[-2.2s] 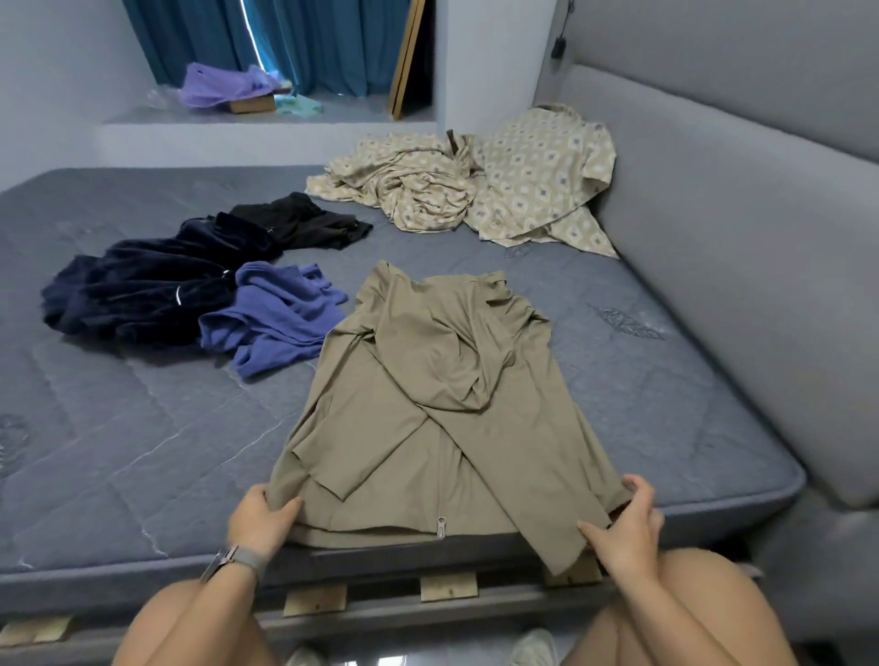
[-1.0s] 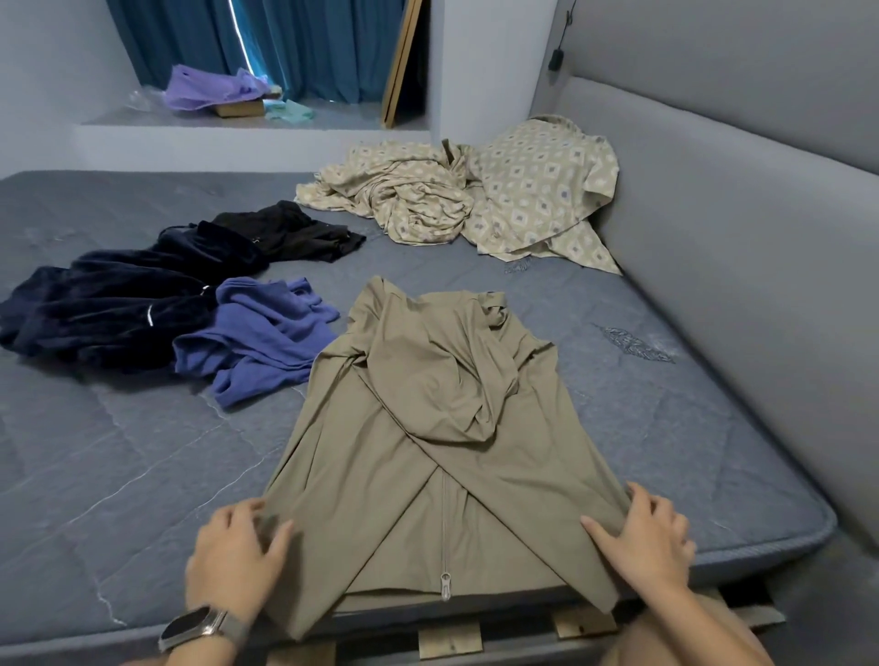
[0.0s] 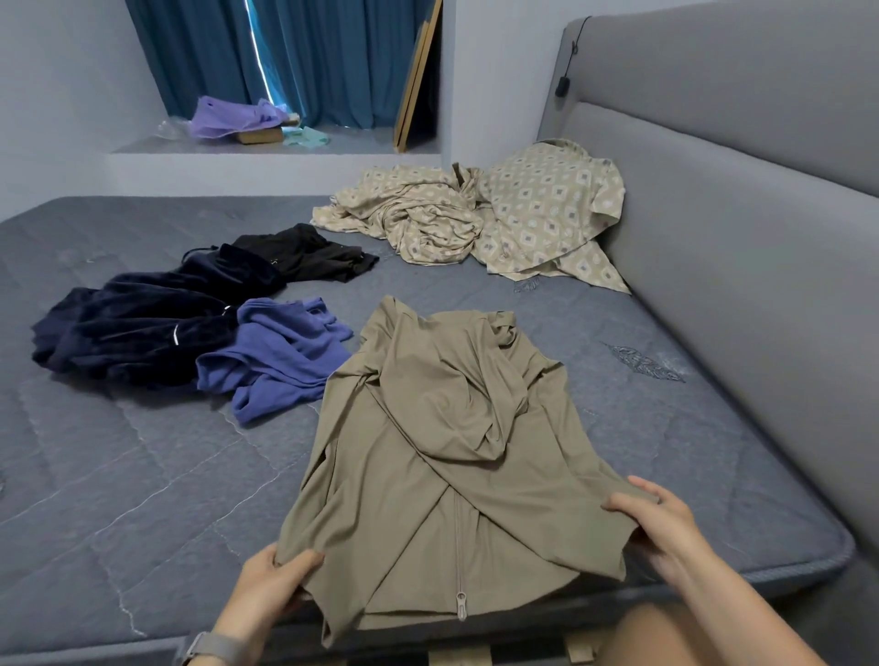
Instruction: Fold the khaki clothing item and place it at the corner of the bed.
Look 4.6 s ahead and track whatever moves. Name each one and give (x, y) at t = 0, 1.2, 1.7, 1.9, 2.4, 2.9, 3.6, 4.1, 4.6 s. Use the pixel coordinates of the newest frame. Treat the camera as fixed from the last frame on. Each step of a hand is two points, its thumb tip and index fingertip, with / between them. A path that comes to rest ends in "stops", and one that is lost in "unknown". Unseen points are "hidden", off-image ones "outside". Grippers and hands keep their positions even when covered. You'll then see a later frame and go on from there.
khaki zip jacket: (456, 467) (456, 377) (451, 363) (449, 368) (448, 363) stops
left hand: (322, 559)/(315, 560) (343, 329)/(354, 326) (391, 325)/(364, 320) (386, 338)/(350, 322) (345, 289)/(342, 294) (391, 356)/(359, 351) (416, 373)/(396, 370) (396, 345)/(354, 355) (391, 341)/(396, 347)
right hand: (586, 498)/(612, 484) (580, 329)/(575, 326) (510, 319)/(530, 308) (505, 340)/(519, 322) (526, 298)/(526, 299) (496, 296)/(499, 293) (442, 325)/(450, 305) (505, 360)/(553, 361) (494, 338)/(498, 348)

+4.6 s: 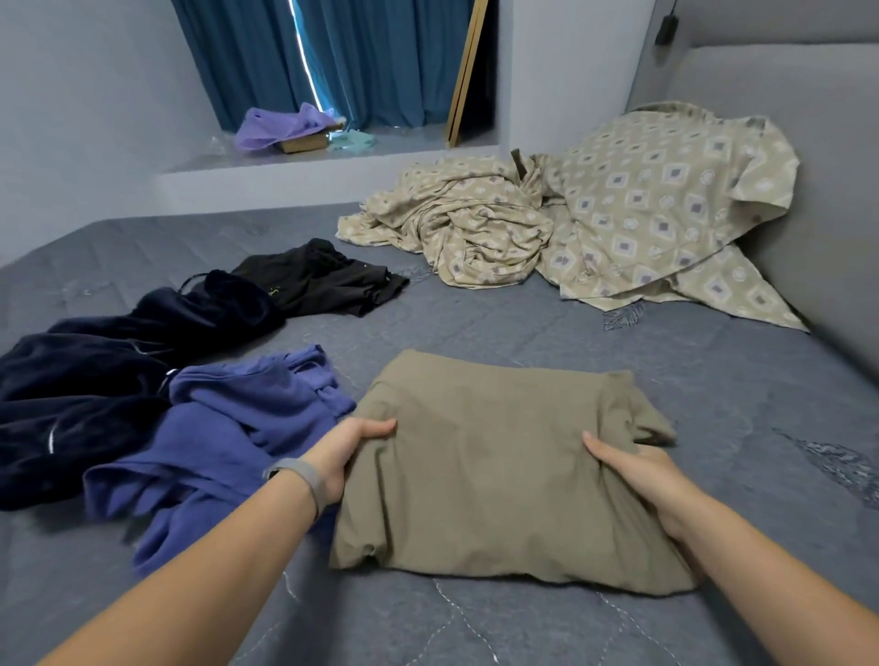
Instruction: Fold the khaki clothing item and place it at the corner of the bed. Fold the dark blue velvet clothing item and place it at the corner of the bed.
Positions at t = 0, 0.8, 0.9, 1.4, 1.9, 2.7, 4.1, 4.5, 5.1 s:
khaki zip jacket: (501, 470) (485, 560) (419, 557) outside outside outside outside stops
dark blue velvet top: (107, 373) (107, 373) (107, 373) (107, 373) (107, 373) (107, 373) outside outside outside
left hand: (399, 435)/(409, 441) (267, 489)/(295, 479) (32, 544)/(134, 522) unknown
right hand: (579, 433)/(585, 444) (541, 466)/(538, 440) (450, 452)/(469, 429) unknown

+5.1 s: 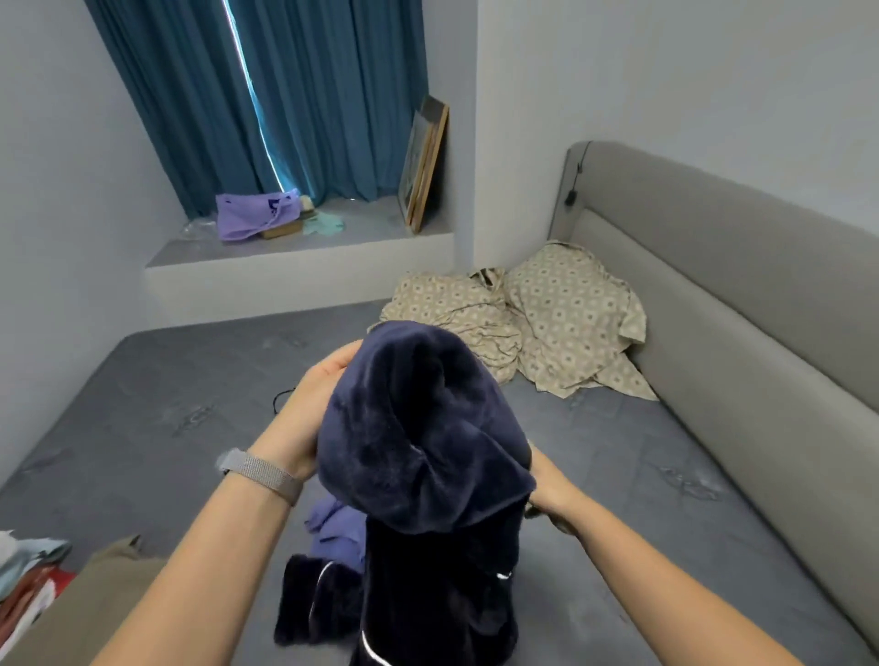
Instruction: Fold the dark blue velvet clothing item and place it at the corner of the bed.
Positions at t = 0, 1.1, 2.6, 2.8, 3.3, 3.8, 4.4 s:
dark blue velvet top: (429, 494) (510, 559) (506, 497) (501, 490) (491, 453) (483, 362) (487, 479)
left hand: (377, 366)/(395, 361) (466, 645)/(450, 630) (553, 659)/(534, 621) (499, 585)/(506, 591) (516, 546)/(495, 538) (463, 476)/(485, 507) (433, 503)/(432, 474)
right hand: (503, 468)/(488, 449) (581, 581)/(559, 570) (685, 559)/(709, 563) (680, 556)/(702, 575) (710, 490)/(712, 480) outside (688, 425)/(685, 433)

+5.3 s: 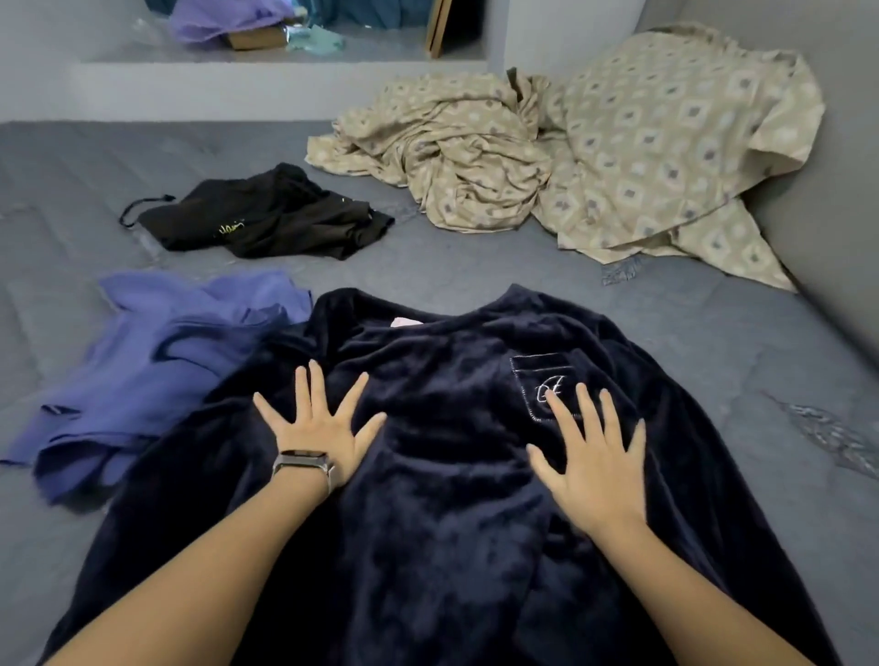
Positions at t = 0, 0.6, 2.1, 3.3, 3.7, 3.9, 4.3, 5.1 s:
dark blue velvet top: (446, 494) (444, 579) outside outside outside (364, 663) (358, 634) (367, 652)
left hand: (379, 412)/(356, 367) outside/(437, 639) outside outside outside outside outside outside
right hand: (532, 446)/(554, 395) outside/(634, 644) outside outside (472, 620)/(509, 546) (472, 594)/(503, 516) (535, 525)/(569, 459) outside/(371, 615)

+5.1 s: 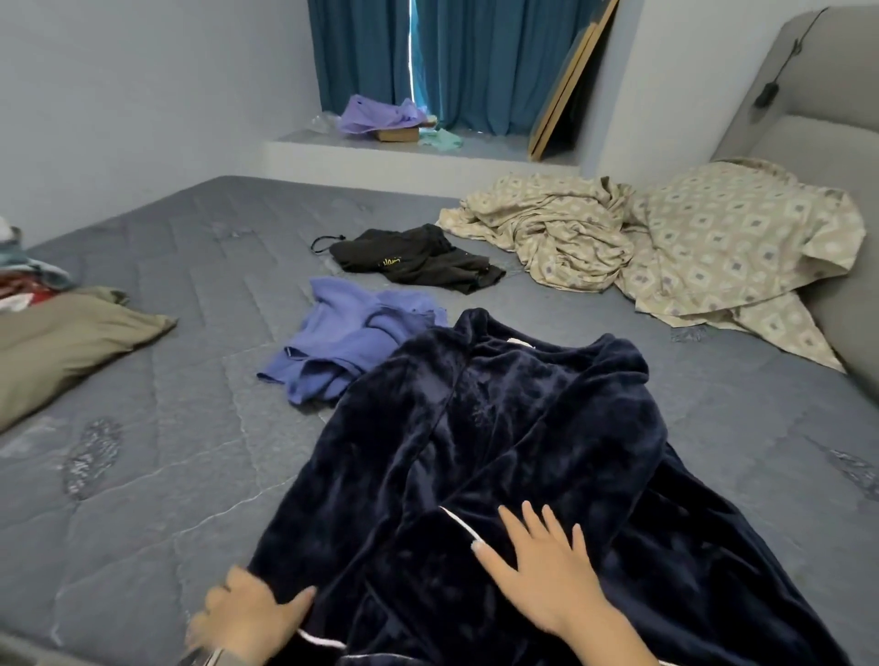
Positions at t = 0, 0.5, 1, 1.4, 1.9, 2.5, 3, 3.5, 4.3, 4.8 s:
dark blue velvet top: (508, 501) (607, 534) (603, 528) (616, 532) (591, 506) (592, 509) (585, 543) (604, 584) (587, 630) (557, 520)
left hand: (323, 576)/(238, 569) (425, 405)/(483, 407) (652, 612)/(609, 654) (583, 486)/(573, 433) (523, 454)/(549, 424) (621, 521)/(570, 460) (426, 600)/(375, 573) outside (400, 571)/(350, 589) (478, 400)/(445, 393)
right hand: (484, 546)/(503, 494) (569, 537)/(540, 539) (737, 630)/(715, 611) (789, 651)/(796, 574) (675, 545)/(681, 521) (640, 571)/(638, 513) (756, 632)/(824, 618) outside (784, 646)/(859, 601) (648, 424)/(675, 437)

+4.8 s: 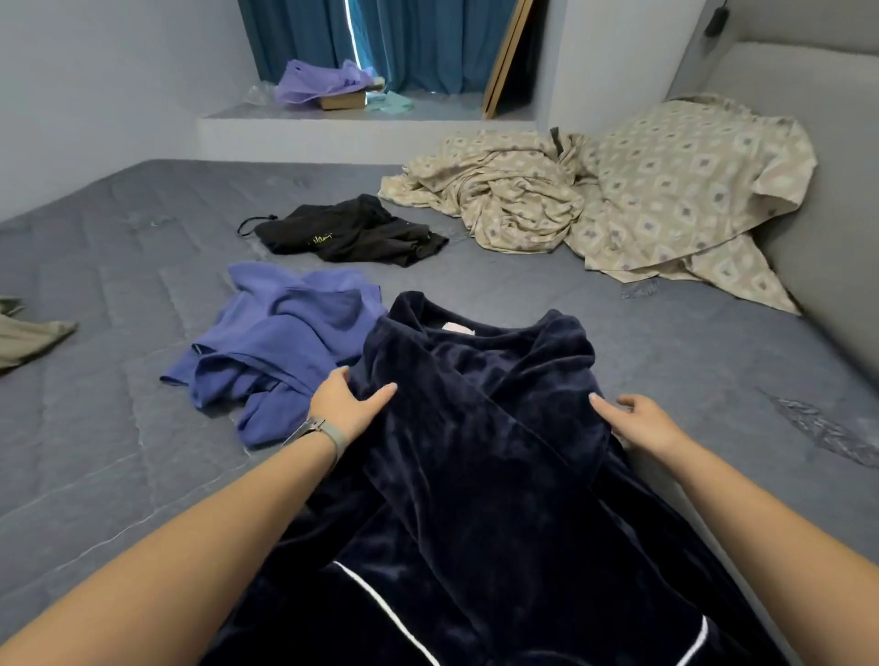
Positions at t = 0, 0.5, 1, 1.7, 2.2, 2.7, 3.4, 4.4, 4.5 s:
dark blue velvet top: (488, 508) (486, 466) (492, 462) outside (493, 659) (492, 658) (507, 651) (464, 660) (461, 645)
left hand: (395, 387)/(363, 381) (366, 341)/(363, 325) (387, 315)/(386, 300) (195, 627)/(225, 658) outside/(417, 665) (252, 568)/(254, 591) (291, 537)/(242, 521) outside outside
right hand: (580, 394)/(615, 404) (582, 361)/(581, 335) (571, 320)/(587, 314) outside outside/(595, 620) (688, 537)/(687, 595) (746, 625)/(768, 579) (470, 495)/(495, 420) (454, 491)/(481, 421)

